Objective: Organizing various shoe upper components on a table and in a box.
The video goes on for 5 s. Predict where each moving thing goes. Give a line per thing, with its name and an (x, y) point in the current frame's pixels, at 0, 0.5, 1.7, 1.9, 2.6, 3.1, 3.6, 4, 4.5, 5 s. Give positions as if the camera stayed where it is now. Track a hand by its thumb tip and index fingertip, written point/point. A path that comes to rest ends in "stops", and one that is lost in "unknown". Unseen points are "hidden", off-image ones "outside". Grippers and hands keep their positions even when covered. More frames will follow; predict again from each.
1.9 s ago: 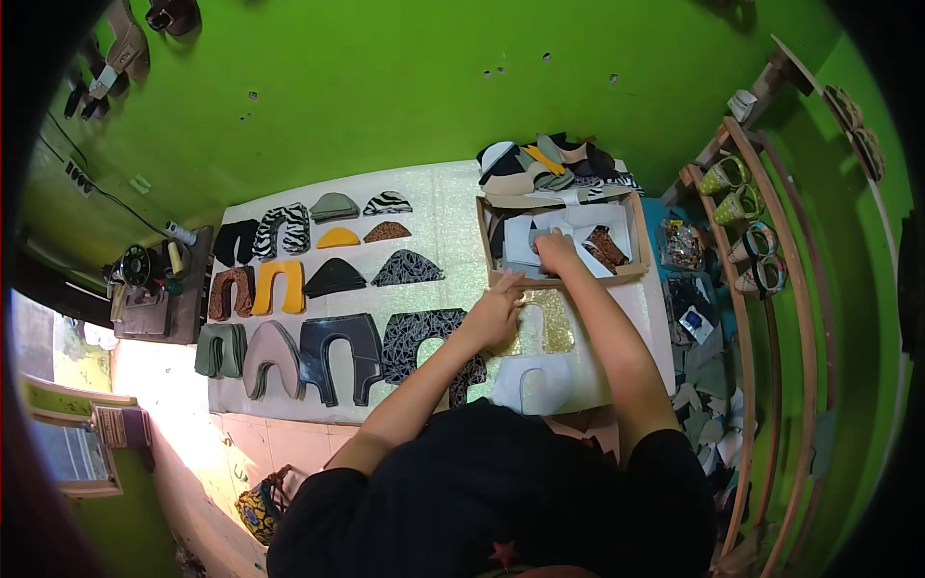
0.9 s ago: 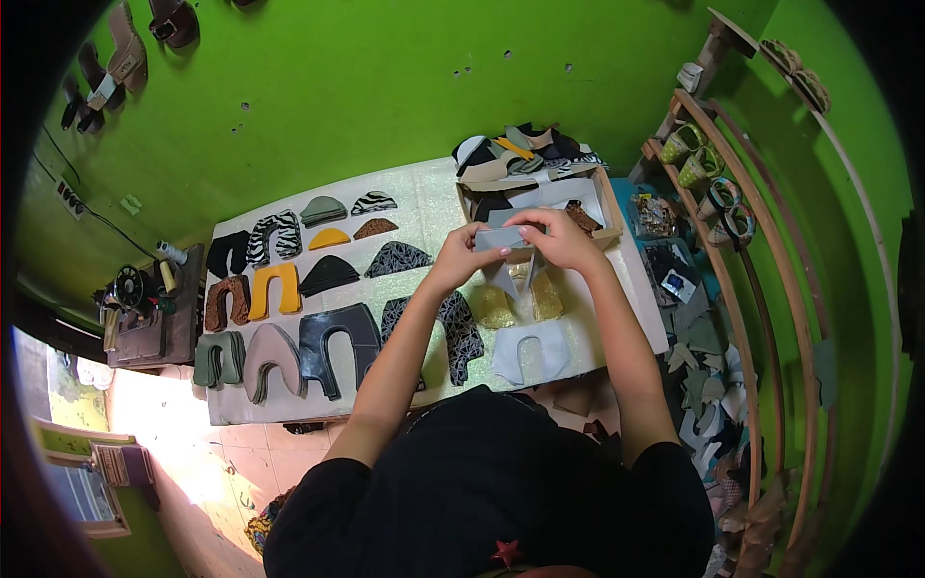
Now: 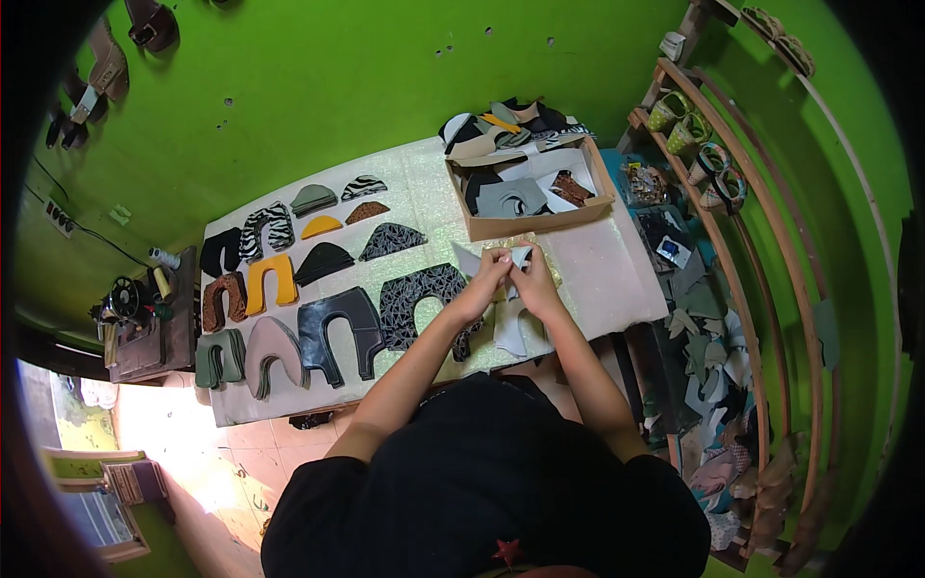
white and grey U-shaped shoe upper: (499, 263) (536, 276) (529, 310) stops
white and grey U-shaped shoe upper: (510, 198) (510, 198) (510, 198) (510, 198) (510, 198) (510, 198) (496, 203) (494, 201) (493, 185) (498, 187)
left hand: (507, 257)/(509, 254) (519, 292)/(511, 265) (507, 328)/(497, 304) (507, 329)/(497, 302) (509, 302)/(493, 289) (502, 249)/(497, 220) (499, 252)/(500, 222) (498, 251)/(500, 222) (498, 252)/(499, 221) (483, 189)/(488, 181)
right hand: (504, 261)/(517, 245) (540, 270)/(539, 263) (553, 307)/(559, 298) (553, 306)/(559, 297) (553, 303)/(560, 289) (523, 191)/(526, 179) (511, 203)/(502, 186) (509, 196)/(507, 191) (513, 172)/(513, 168) (507, 169)/(501, 158)

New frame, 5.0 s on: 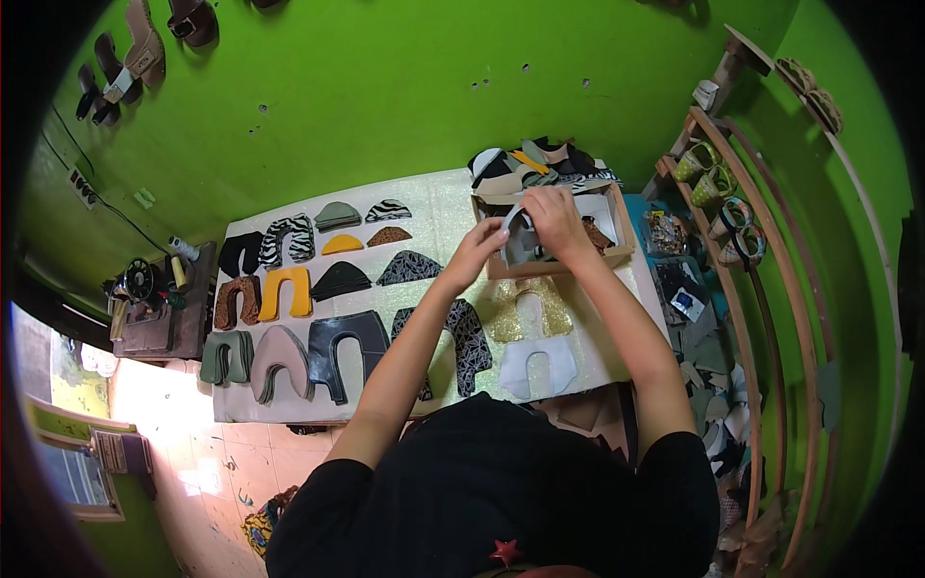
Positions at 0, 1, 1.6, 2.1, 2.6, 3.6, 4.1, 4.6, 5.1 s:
white and grey U-shaped shoe upper: (519, 236) (490, 324) (465, 280) (490, 279) (541, 308) (545, 350) (542, 354) stops
left hand: (505, 232)/(510, 224) (478, 283)/(491, 308) (479, 267)/(491, 275) (488, 280)/(495, 285) (519, 318)/(529, 309) (515, 366)/(515, 361) (507, 368)/(502, 350) (527, 320)/(520, 300) (521, 303)/(519, 276)
right hand: (530, 214)/(525, 203) (482, 288)/(480, 279) (486, 280)/(499, 264) (516, 287)/(513, 271) (557, 300)/(554, 289) (565, 351)/(576, 340) (562, 355)/(575, 344) (555, 356)/(564, 345) (553, 248)/(558, 237)

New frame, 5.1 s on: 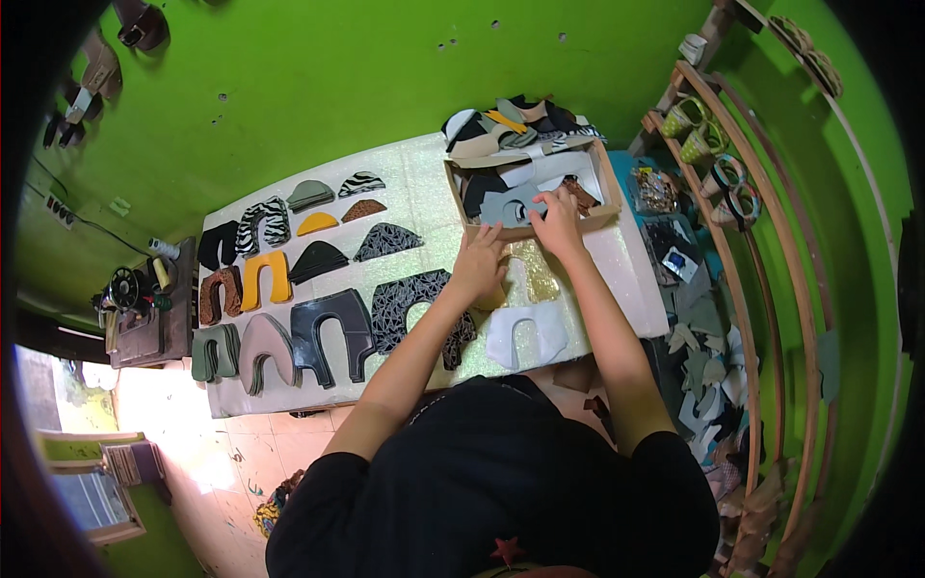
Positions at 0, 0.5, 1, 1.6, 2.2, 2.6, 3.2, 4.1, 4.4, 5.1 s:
white and grey U-shaped shoe upper: (510, 207) (500, 213) (504, 203) (512, 187) (482, 210) (481, 226) (473, 235) (464, 229) (480, 230) (521, 299)
grey U-shaped shoe upper: hidden hidden hidden hidden hidden (498, 216) (541, 228) (500, 202) stops
left hand: (504, 270)/(501, 241) (506, 272)/(502, 247) (505, 271)/(501, 247) (480, 245)/(479, 229) (465, 226)/(470, 210) (475, 244)/(480, 212) (474, 242)/(481, 225) (451, 238)/(448, 226) (459, 224)/(458, 217) (494, 301)/(496, 300)
right hand: (535, 211)/(540, 199) (520, 205)/(512, 195) (526, 189)/(520, 176) (542, 169)/(536, 153) (479, 184)/(482, 170) (487, 180)/(477, 185) (525, 209)/(475, 216) (503, 228)/(476, 223) (500, 237)/(491, 224) (547, 303)/(550, 298)

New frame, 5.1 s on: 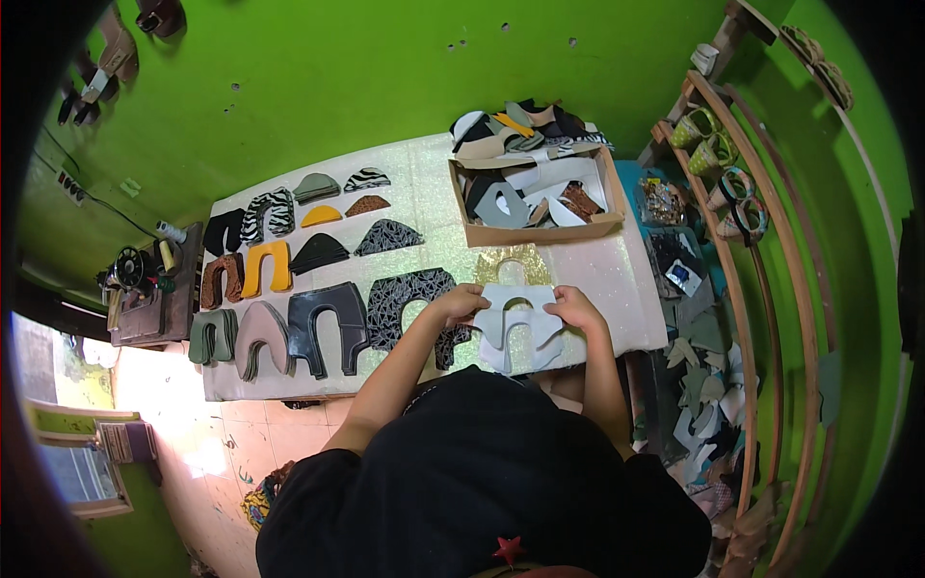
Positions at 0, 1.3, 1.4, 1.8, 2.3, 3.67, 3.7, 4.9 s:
white and grey U-shaped shoe upper: (517, 302) (516, 328) stops
black U-shaped shoe upper: hidden hidden hidden hidden hidden (485, 125) (485, 123) (450, 178)
zebra-print shoe upper: hidden hidden hidden hidden hidden (517, 114) (518, 112) (557, 138)
left hand: (491, 303)/(494, 302) (495, 245)/(488, 224) (501, 239)/(497, 211) (502, 262)/(506, 223) (507, 264)/(510, 225) (508, 266)/(511, 227) (508, 266)/(511, 227) (453, 182)/(452, 171)
right hand: (545, 308)/(548, 303) (549, 293)/(561, 294) (546, 268)/(558, 269) (553, 194)/(562, 194) (500, 139)/(502, 130) (507, 121)/(512, 108) (509, 120)/(514, 108) (555, 143)/(559, 140)

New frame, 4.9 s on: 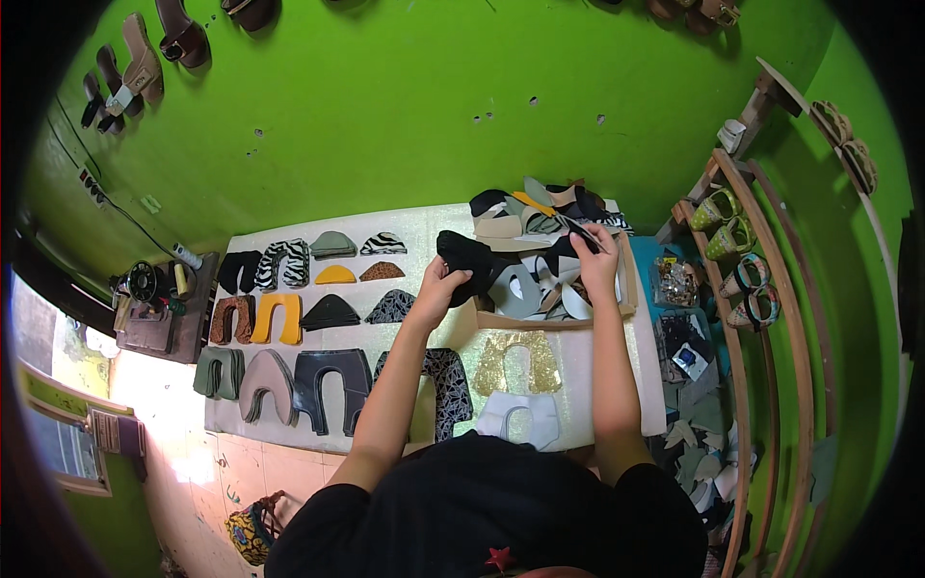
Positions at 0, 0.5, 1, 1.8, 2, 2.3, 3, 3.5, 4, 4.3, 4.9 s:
black U-shaped shoe upper: (465, 264) (472, 276) (464, 288) (456, 297) (456, 303) (463, 308) (436, 333) (452, 344) (436, 343) (418, 343) (333, 332)
zebra-print shoe upper: (577, 230) (554, 248) (539, 268) stops
left hand: (469, 270)/(468, 257) (477, 286)/(474, 261) (459, 275)/(467, 263) (451, 284)/(451, 277) (451, 288)/(452, 281) (433, 294)/(438, 285) (425, 337)/(442, 316) (423, 347)/(456, 350) (414, 341)/(438, 350) (382, 358)/(411, 330) (326, 337)/(328, 319)
right hand: (574, 234)/(578, 232) (552, 247)/(553, 243) (542, 294)/(562, 270) (510, 258)/(519, 231) (472, 315)/(473, 285) (486, 305)/(490, 285) (475, 310)/(467, 310) (478, 306)/(483, 311) (465, 301)/(471, 306) (452, 305)/(457, 312) (372, 319)/(372, 328)

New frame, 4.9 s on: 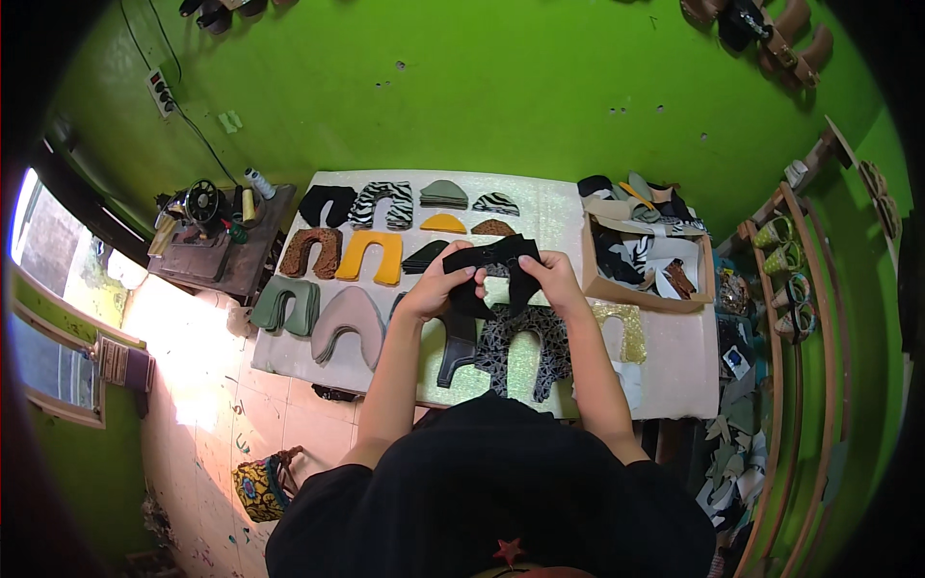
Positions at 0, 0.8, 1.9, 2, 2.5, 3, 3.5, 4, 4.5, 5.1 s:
black U-shaped shoe upper: (491, 264) (370, 245) (325, 195) stops
left hand: (474, 271)/(476, 254) (351, 260)/(355, 257) (314, 213)/(312, 203) (313, 213)/(312, 202) (330, 229)/(329, 218) (373, 216)/(372, 200) (514, 283)/(519, 264) (612, 279)/(613, 268) (597, 305)/(610, 287) (603, 271)/(601, 267)
right hand: (519, 262)/(512, 272) (404, 240)/(413, 229) (342, 214)/(347, 197) (339, 212)/(343, 196) (338, 230)/(340, 220) (481, 225)/(481, 221) (582, 255)/(590, 248) (620, 271)/(622, 258) (619, 223)/(626, 213) (614, 235)/(617, 229)

